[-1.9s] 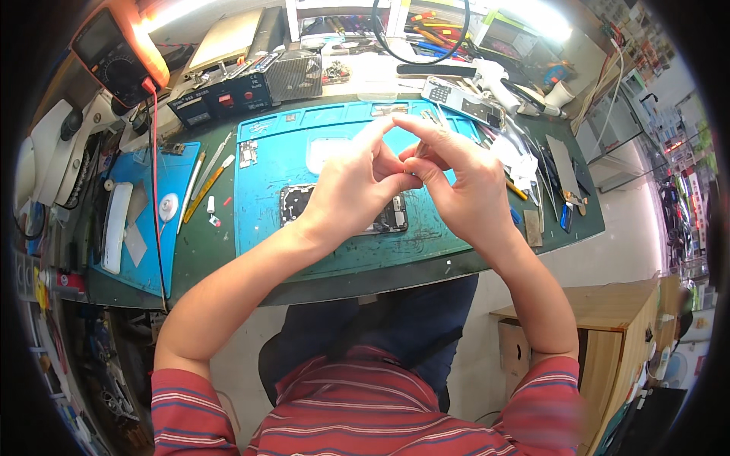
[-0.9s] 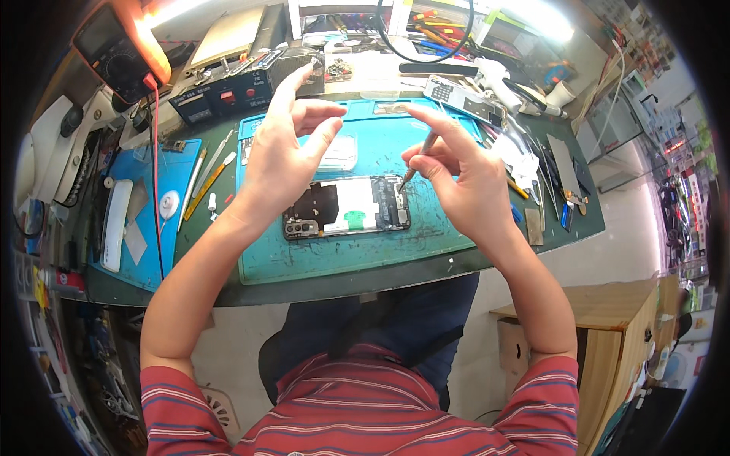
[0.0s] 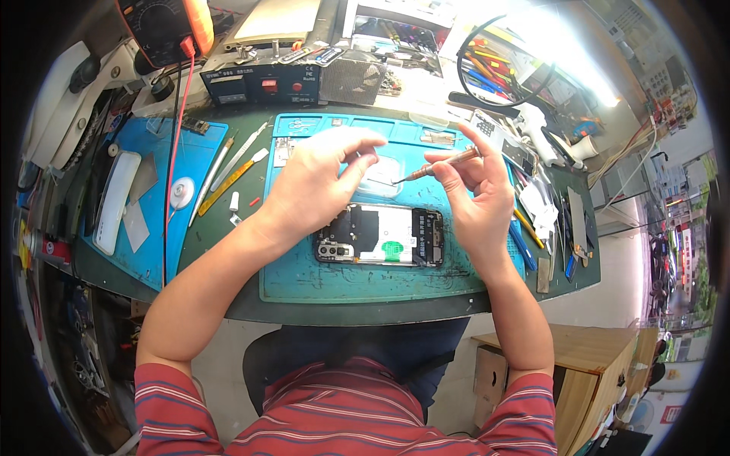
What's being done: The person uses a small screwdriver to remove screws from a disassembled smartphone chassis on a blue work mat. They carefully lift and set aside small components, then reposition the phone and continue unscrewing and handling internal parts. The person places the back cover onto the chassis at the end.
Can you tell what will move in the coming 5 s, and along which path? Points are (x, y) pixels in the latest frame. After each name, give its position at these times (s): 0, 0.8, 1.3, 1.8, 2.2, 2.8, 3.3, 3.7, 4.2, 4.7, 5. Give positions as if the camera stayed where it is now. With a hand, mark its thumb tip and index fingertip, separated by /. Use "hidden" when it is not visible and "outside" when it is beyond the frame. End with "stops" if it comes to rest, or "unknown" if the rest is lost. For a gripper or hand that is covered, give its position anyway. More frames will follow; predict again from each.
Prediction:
small silver precision screwdriver: (439, 165) (468, 186) (501, 198) (509, 205) (505, 213) (484, 210) (473, 215) stops
left hand: (370, 167)/(379, 138) (404, 199)/(398, 189) (429, 208)/(420, 198) (437, 212)/(429, 203) (433, 229)/(437, 222) (424, 234)/(439, 222) (426, 226)/(441, 214) (375, 145)/(387, 133) (323, 132)/(334, 118) (327, 139)/(336, 128) (328, 141)/(336, 130)
right hand: (436, 166)/(457, 124) (471, 187)/(492, 140) (503, 200)/(528, 154) (512, 204)/(534, 161) (500, 210)/(523, 166) (475, 212)/(487, 169) (460, 216)/(474, 158) (469, 208)/(477, 156) (464, 213)/(474, 158) (471, 213)/(479, 161) (472, 210)/(475, 159)

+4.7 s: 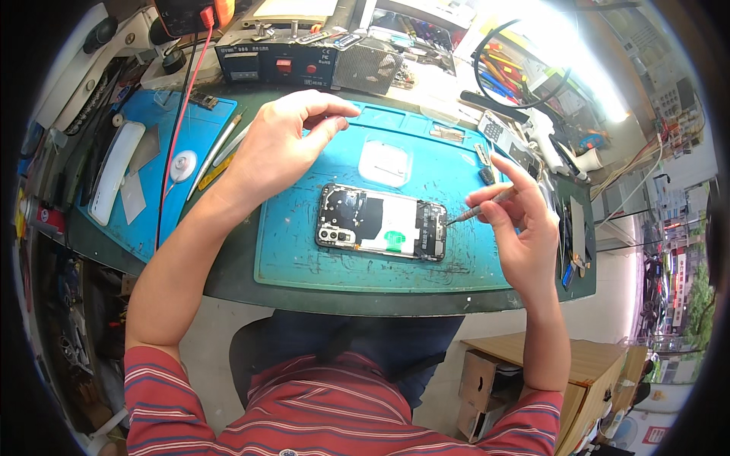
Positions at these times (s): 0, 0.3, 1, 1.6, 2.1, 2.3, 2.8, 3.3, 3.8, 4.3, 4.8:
small silver precision screwdriver: (480, 207) (478, 209) (482, 210) (442, 169) (444, 163) (448, 159) (444, 158) (370, 195) (355, 200) (350, 195) (352, 186)
left hand: (337, 123)/(347, 113) (338, 125)/(347, 116) (343, 129)/(351, 117) (362, 160)/(370, 144) (374, 185)/(377, 171) (381, 177)/(376, 168) (380, 175)/(372, 166) (324, 226)/(336, 213) stops
right hand: (476, 210)/(489, 158) (477, 207)/(485, 156) (484, 207)/(494, 155) (445, 164)/(465, 120) (450, 157)/(474, 114) (456, 153)/(480, 109) (447, 155)/(477, 97) (372, 194)/(370, 130) (353, 208)/(329, 145) (336, 208)/(318, 139) (339, 203)/(326, 125)

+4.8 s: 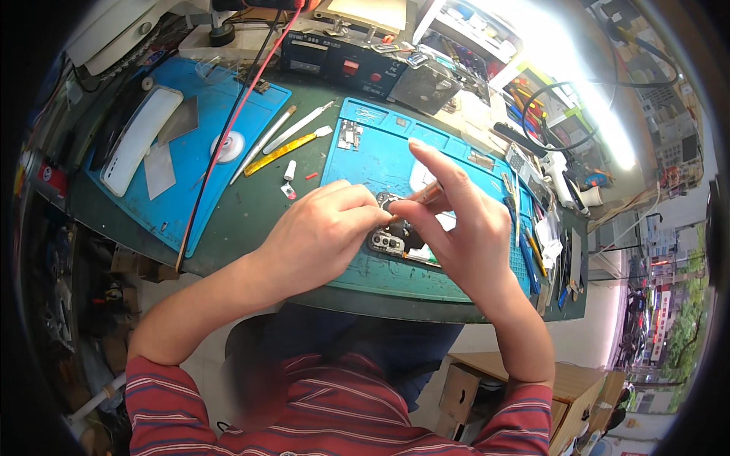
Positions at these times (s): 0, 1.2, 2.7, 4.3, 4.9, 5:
small silver precision screwdriver: (420, 199) (416, 205) (505, 209) (513, 217) stops
left hand: (369, 229)/(382, 220) (363, 224)/(379, 215) (356, 215)/(373, 212) (344, 195)/(354, 164) (347, 214)/(367, 179) (347, 218)/(366, 187)
right hand: (399, 213)/(409, 140) (407, 214)/(400, 151) (505, 212)/(512, 198) (448, 260)/(458, 213) (444, 272)/(457, 233) (442, 268)/(452, 229)

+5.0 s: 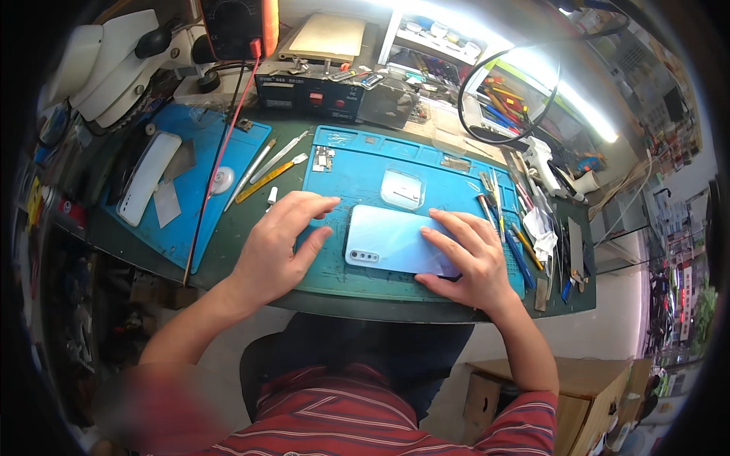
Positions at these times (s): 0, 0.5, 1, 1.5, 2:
left hand: (324, 232)/(337, 202) (342, 254)/(353, 218) (346, 261)/(357, 208) (339, 268)/(350, 212) (343, 266)/(367, 210)
right hand: (425, 271)/(427, 232) (420, 272)/(419, 230) (441, 268)/(445, 229) stops

